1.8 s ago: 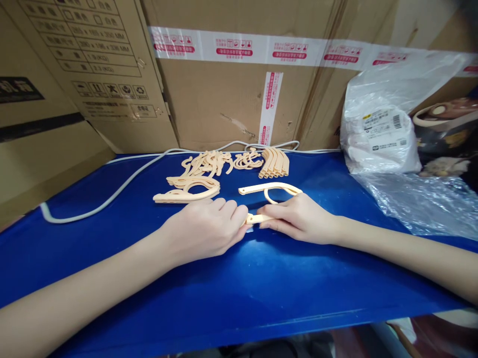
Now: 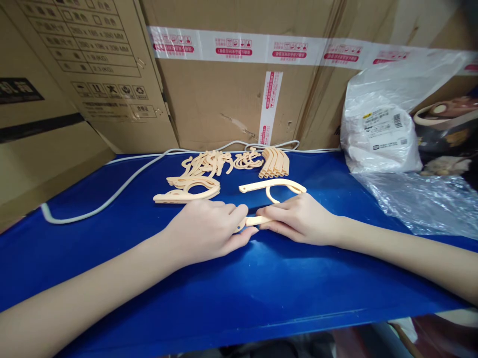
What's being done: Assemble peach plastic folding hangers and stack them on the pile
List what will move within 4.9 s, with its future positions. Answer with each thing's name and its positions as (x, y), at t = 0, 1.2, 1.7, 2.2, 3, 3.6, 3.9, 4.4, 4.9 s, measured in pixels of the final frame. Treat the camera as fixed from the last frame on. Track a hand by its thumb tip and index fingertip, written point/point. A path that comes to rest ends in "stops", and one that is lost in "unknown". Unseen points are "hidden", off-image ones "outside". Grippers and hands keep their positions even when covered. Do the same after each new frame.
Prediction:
peach folding hanger body: (282, 201) (268, 197) (274, 205) stops
peach hanger extension arm: (239, 225) (205, 210) (217, 209) (228, 200) (242, 205) (254, 206) (259, 208) (261, 210) (261, 222)
left hand: (254, 224)/(234, 226) (240, 209)/(228, 216) (263, 243)/(234, 240) (270, 262)/(241, 235) (261, 267)/(244, 255) (251, 247)/(264, 246) (246, 246)/(269, 244) (246, 248)/(273, 244) (245, 244)/(273, 241)
right hand: (264, 225)/(257, 221) (271, 189)/(267, 196) (270, 191)/(267, 199) (268, 192)/(269, 199) (267, 195)/(268, 197) (268, 195)/(267, 197) (268, 196)/(266, 197) (266, 198)/(265, 200) (267, 199)/(264, 201)

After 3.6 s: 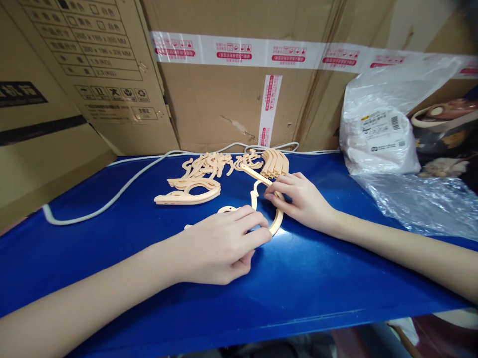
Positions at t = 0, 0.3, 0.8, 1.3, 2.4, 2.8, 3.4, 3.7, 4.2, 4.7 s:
peach folding hanger body: (273, 205) (274, 205) (273, 205) (271, 206) (265, 207) (264, 209) (263, 213) (264, 221) (282, 250) (281, 256)
peach hanger extension arm: (254, 207) (259, 209) (261, 211) (261, 222) hidden hidden hidden hidden hidden hidden
peach hanger extension arm: (214, 217) (214, 217) (214, 217) (214, 217) (214, 217) (214, 217) (214, 217) (214, 217) (214, 217) (202, 221)
left hand: (251, 247)/(264, 246) (246, 246)/(269, 244) (246, 248)/(273, 244) (245, 244)/(273, 241) (248, 234)/(267, 240) (246, 233)/(265, 237) (254, 230)/(263, 228) (258, 239)/(265, 234) (258, 263)/(276, 265) (253, 271)/(276, 271)
right hand: (268, 197)/(267, 199) (267, 197)/(266, 198) (266, 199)/(265, 201) (267, 200)/(264, 202) (267, 204)/(262, 207) (268, 207)/(260, 210) (268, 211)/(261, 216) (269, 214)/(264, 219) (244, 217)/(232, 212) (230, 213)/(230, 209)

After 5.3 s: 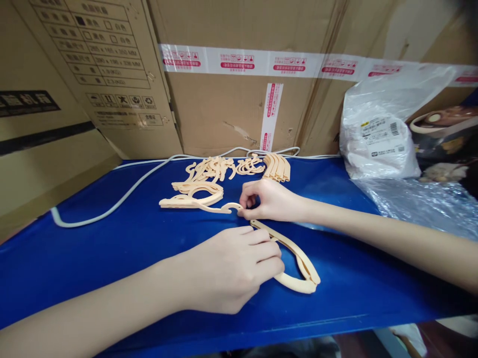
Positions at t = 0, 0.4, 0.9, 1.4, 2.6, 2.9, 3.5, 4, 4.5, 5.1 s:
peach folding hanger body: (286, 261) (272, 261) (268, 243) (251, 233) (252, 220) (254, 219) (254, 209) (254, 210) (253, 212) (256, 210)
peach hanger extension arm: hidden (265, 229) (257, 210) (258, 208) (262, 203) hidden hidden hidden hidden hidden
peach hanger extension arm: (222, 209) (264, 194) (303, 172) (306, 216) (290, 195) (288, 192) (288, 195) (293, 197) stops
left hand: (263, 271)/(280, 275) (248, 235)/(263, 242) (259, 231)/(260, 230) (233, 219)/(259, 214) (264, 228)/(263, 215) (272, 233)/(273, 223) (263, 215)/(261, 220) (262, 216)/(262, 220) (262, 220)/(264, 222) (264, 220)/(264, 226)
right hand: (241, 213)/(244, 211) (280, 185)/(285, 188) (304, 170)/(303, 184) (289, 237)/(286, 222) (288, 200)/(285, 203) (286, 198)/(284, 200) (283, 199)/(283, 211) (280, 201)/(284, 210) (278, 205)/(287, 219) (280, 204)/(294, 218)

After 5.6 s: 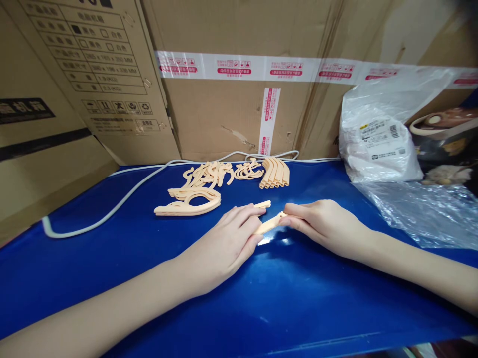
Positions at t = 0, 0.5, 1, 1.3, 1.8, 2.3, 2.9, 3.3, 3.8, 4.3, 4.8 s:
peach folding hanger body: (254, 223) (255, 224) (254, 226) (253, 227) (253, 228) (255, 228) (255, 228) (256, 228) (254, 251) (251, 251) (251, 241)
peach hanger extension arm: hidden hidden hidden hidden hidden hidden hidden hidden (259, 212) (255, 206) (253, 203)
peach hanger extension arm: (290, 215) (290, 219) (291, 223) (292, 225) (294, 226) (297, 227) (298, 228) (300, 228) (310, 265) (297, 266) (278, 236)
left hand: (261, 237)/(271, 230) (261, 238)/(272, 225) (259, 239)/(271, 226) (259, 241)/(273, 228) (258, 244)/(264, 244) (259, 243)/(271, 237) (260, 243)/(271, 236) (260, 242)/(269, 241) (259, 240)/(271, 231) (255, 231)/(263, 214) (254, 225)/(262, 208)
right hand: (282, 219)/(296, 229) (282, 225)/(295, 225) (282, 228)/(293, 226) (281, 230)/(293, 227) (280, 232)/(293, 229) (279, 234)/(297, 229) (278, 235)/(300, 233) (278, 233)/(305, 235) (291, 287)/(314, 268) (289, 296)/(295, 275) (286, 277)/(285, 241)

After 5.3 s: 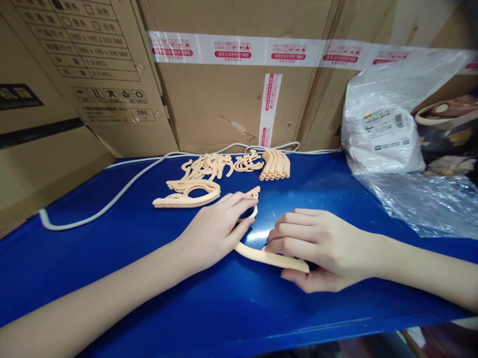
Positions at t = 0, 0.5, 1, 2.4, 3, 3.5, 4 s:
peach folding hanger body: (251, 237) (257, 226) (263, 232) (262, 214) (259, 206) stops
peach hanger extension arm: (252, 196) (251, 198) (251, 220) hidden hidden hidden hidden
peach hanger extension arm: (278, 251) (275, 219) (272, 222) (247, 222) (243, 215) (242, 218) (243, 220)
left hand: (253, 217)/(261, 205) (255, 220)/(259, 212) (240, 215)/(262, 203) (257, 237)/(258, 195) (253, 229)/(252, 185) (251, 226)/(254, 187) (253, 229)/(257, 190)
right hand: (282, 272)/(269, 257) (286, 232)/(271, 233) (286, 208)/(278, 211) (282, 200)/(281, 207) (281, 200)/(297, 213) (280, 207)/(294, 214) (281, 203)/(294, 213)

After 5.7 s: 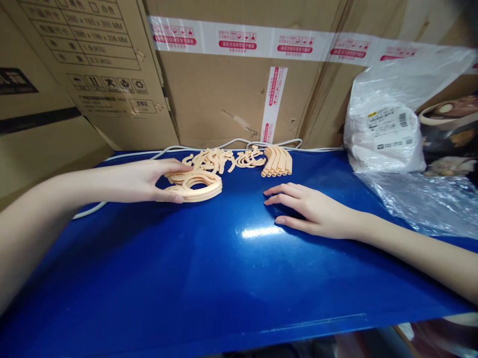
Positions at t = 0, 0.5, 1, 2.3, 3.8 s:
left hand: (190, 192)/(193, 168) (190, 194)/(192, 167) (184, 183)/(186, 155) (172, 175)/(175, 173) (249, 222)/(254, 198)

